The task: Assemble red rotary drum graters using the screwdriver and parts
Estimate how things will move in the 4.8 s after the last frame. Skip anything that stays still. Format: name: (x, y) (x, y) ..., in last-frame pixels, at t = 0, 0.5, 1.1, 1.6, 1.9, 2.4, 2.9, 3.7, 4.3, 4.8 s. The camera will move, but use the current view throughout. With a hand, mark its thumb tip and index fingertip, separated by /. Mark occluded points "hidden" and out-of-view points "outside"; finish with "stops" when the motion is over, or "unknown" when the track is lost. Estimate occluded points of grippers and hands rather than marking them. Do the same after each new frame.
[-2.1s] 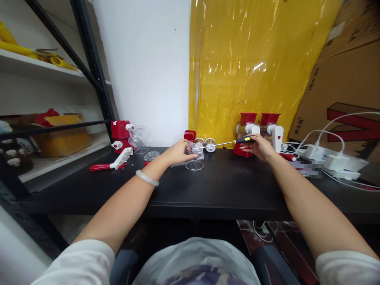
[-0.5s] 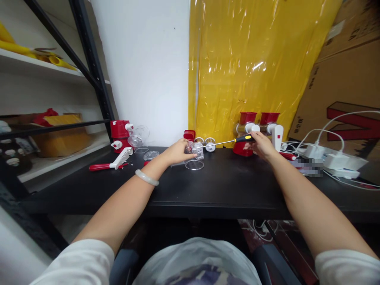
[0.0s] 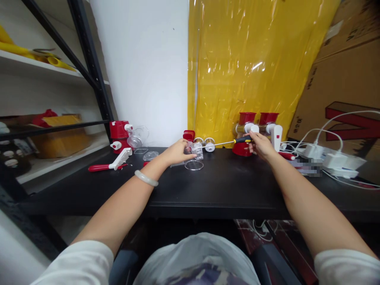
right hand: (248, 133)/(246, 136) (249, 132)/(248, 138) (251, 132)/(247, 137) (248, 132)/(251, 142) (249, 135)/(250, 134) (249, 133)/(250, 135) (249, 132)/(248, 136) (249, 133)/(249, 135) (247, 134)/(250, 136) (248, 133)/(249, 138)

